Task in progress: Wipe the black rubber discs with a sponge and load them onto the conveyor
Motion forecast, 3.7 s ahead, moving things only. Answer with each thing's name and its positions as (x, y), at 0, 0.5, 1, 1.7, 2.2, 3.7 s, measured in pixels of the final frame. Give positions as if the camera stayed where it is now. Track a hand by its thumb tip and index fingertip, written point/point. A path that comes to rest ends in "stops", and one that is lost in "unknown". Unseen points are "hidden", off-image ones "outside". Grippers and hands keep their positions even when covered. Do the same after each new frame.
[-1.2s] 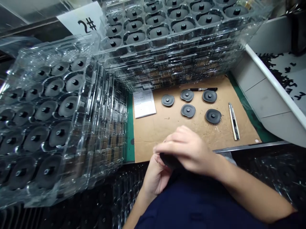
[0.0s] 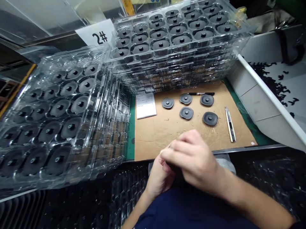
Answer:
black rubber disc: hidden (171, 156) (170, 148) (167, 148) (168, 154) (159, 146)
cream wedge sponge: hidden (173, 134) (183, 138) (177, 148) (156, 142) (182, 158)
right hand: (173, 159)/(162, 158) (178, 137)/(169, 137) (183, 141)/(177, 133) (179, 148)/(171, 145) (172, 140)/(163, 139) (178, 149)/(174, 149)

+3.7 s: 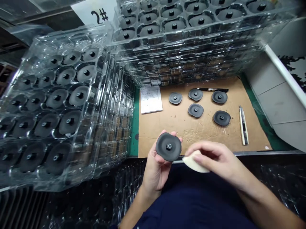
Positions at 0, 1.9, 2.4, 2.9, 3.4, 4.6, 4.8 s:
black rubber disc: (169, 147) (175, 153) (180, 168) (177, 160) (175, 152) stops
cream wedge sponge: (195, 163) (209, 147) (161, 163) (181, 152) (191, 148) (201, 141) (199, 156)
left hand: (163, 155)/(165, 133) (169, 166)/(172, 136) (166, 149)/(167, 141) unknown
right hand: (190, 152)/(184, 151) (207, 145)/(201, 138) (181, 161)/(168, 166) (179, 154)/(165, 155) (191, 143)/(186, 141) (200, 139)/(194, 135) (198, 150)/(193, 148)

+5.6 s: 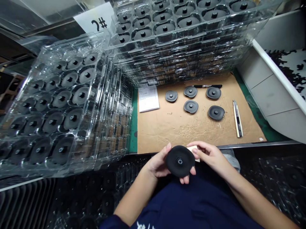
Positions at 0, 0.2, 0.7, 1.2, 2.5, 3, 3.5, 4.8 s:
black rubber disc: (180, 162) (182, 162) (181, 159) (182, 156) (172, 142) (178, 141) hidden (175, 146)
cream wedge sponge: (194, 152) (193, 150) (193, 149) (192, 147) (164, 131) (187, 149) (165, 135) (177, 130)
left hand: (171, 143)/(197, 160) (173, 144)/(199, 162) (172, 139)/(197, 160) (174, 139)/(196, 156) (176, 145)/(171, 129) (179, 148)/(174, 129) (181, 142)/(182, 133) (184, 159)/(161, 125)
right hand: (192, 150)/(187, 147) (192, 150)/(187, 147) (190, 150)/(185, 148) (189, 150)/(184, 149) (177, 138)/(167, 134) (189, 149)/(181, 151) (179, 136)/(167, 138) (184, 153)/(180, 143)

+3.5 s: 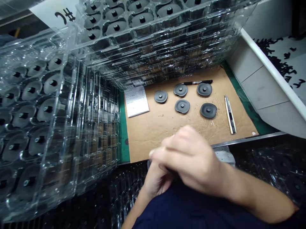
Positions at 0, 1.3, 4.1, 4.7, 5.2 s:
cream wedge sponge: (152, 154) (170, 135) stops
black rubber disc: hidden hidden hidden (165, 154) (155, 141)
left hand: (174, 152)/(174, 140) (179, 170)/(149, 137) (154, 157)/(169, 147) (153, 146)/(162, 133) (145, 141)/(155, 129)
right hand: (168, 154)/(155, 156) (178, 165)/(172, 154) unknown

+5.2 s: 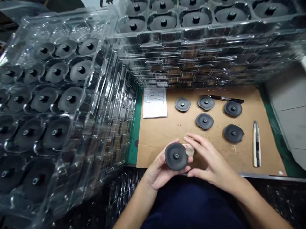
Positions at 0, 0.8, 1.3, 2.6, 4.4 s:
cream wedge sponge: (189, 149) (197, 131) (175, 154) hidden hidden
black rubber disc: (176, 156) (173, 134) (180, 146) hidden (193, 204)
left hand: (166, 155)/(176, 141) (169, 137)/(170, 127) (184, 156)/(179, 136) unknown
right hand: (188, 169)/(185, 140) (193, 134)/(189, 127) (188, 159)/(176, 152) (194, 149)/(181, 143) (201, 204)/(181, 196)

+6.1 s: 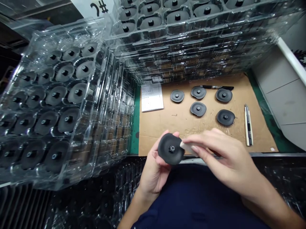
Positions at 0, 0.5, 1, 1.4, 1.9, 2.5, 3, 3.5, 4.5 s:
cream wedge sponge: (188, 148) (189, 143) (172, 154) (175, 160) (186, 142) (196, 125) (203, 132) (164, 142) (159, 153)
black rubber disc: (171, 149) (169, 135) (172, 142) (174, 147) (186, 149) (184, 158) (183, 157) (178, 158) hidden
left hand: (167, 156)/(168, 132) (158, 136)/(168, 127) (173, 148)/(170, 132) (177, 151)/(171, 132) (185, 155)/(181, 138) (179, 159)/(186, 138) (170, 161)/(185, 138) (171, 156)/(180, 143) unknown
right hand: (187, 148)/(176, 142) (192, 141)/(187, 138) (177, 153)/(165, 148) (179, 162)/(166, 155) (197, 147)/(185, 139) (199, 124)/(189, 121) (204, 135)/(197, 128) (183, 149)/(170, 145) (178, 163)/(163, 153)

